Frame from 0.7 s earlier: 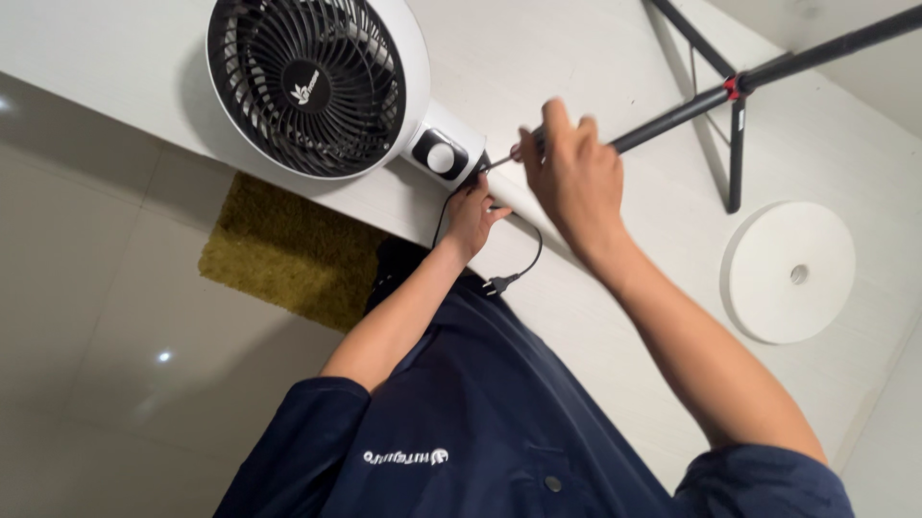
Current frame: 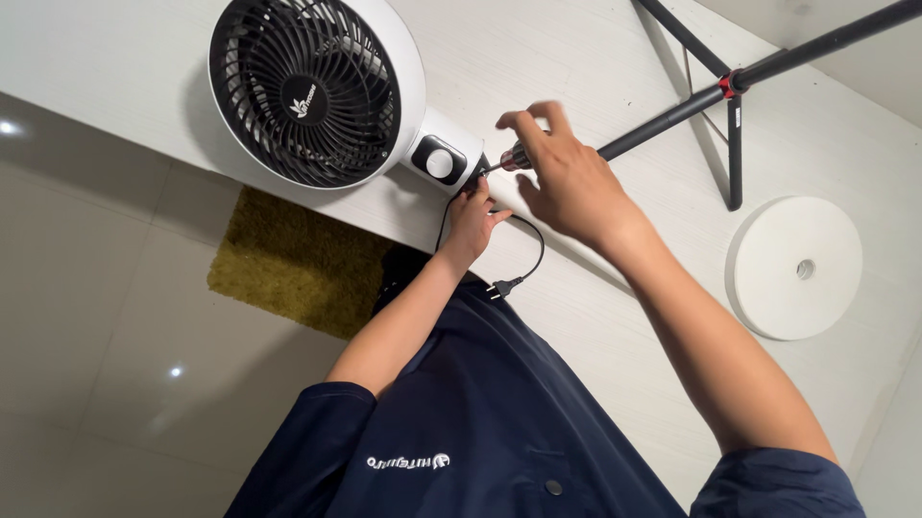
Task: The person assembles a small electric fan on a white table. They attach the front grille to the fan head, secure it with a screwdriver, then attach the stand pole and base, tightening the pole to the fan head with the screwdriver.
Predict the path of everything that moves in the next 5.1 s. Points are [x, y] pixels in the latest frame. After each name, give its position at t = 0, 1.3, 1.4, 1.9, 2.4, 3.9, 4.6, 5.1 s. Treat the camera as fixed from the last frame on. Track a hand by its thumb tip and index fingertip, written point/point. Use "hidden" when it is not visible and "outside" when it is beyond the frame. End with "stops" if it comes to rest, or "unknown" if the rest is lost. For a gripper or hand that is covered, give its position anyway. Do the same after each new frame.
red and white handled screwdriver: [516, 158] [524, 155] [524, 151] [519, 152] [519, 151] [659, 348] [630, 355] [637, 351]
white and black fan with pole: [429, 152] [429, 152] [429, 152] [429, 152] [429, 152] [429, 152] [502, 198] [532, 213]
left hand: [484, 180]/[491, 176] [476, 195]/[483, 194] [475, 197]/[482, 195] [472, 203]/[475, 202] [469, 203]/[472, 204] [488, 254]/[485, 261] [576, 298]/[587, 274] [579, 299]/[589, 268]
right hand: [524, 177]/[515, 134] [531, 174]/[530, 138] [524, 167]/[532, 140] [518, 140]/[555, 131] [530, 132]/[546, 133] [654, 382]/[644, 382] [603, 367]/[615, 374] [644, 246]/[698, 228]

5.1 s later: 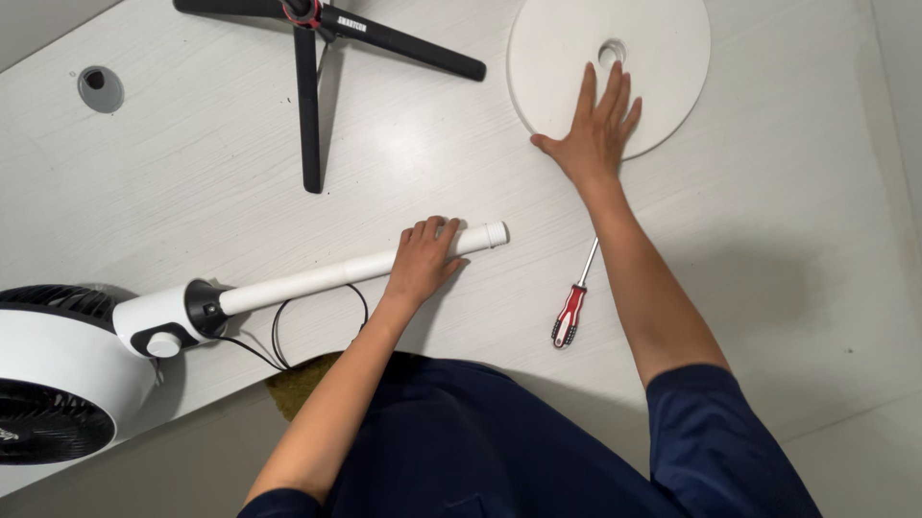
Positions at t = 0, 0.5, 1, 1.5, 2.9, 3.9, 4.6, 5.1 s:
round white fan base: [609, 58] [615, 86] [557, 200] [541, 195] [529, 174] [475, 205] [529, 153] [525, 106]
white and black fan with pole: [156, 322] [129, 298] [129, 298] [129, 298] [53, 316] [42, 305] [41, 298] [57, 320]
left hand: [463, 264]/[457, 222] [477, 224]/[461, 190] [457, 162]/[454, 138] [428, 150]/[457, 160] [418, 194]/[427, 164] [428, 190]/[443, 160] [416, 191]/[431, 164] [406, 173]/[415, 144]
right hand: [533, 139]/[594, 63] [534, 164]/[585, 77] [610, 292]/[603, 210] [589, 309]/[644, 295] [535, 271]/[558, 250] [468, 225]/[497, 182] [517, 54]/[522, 26] [527, 156]/[536, 106]

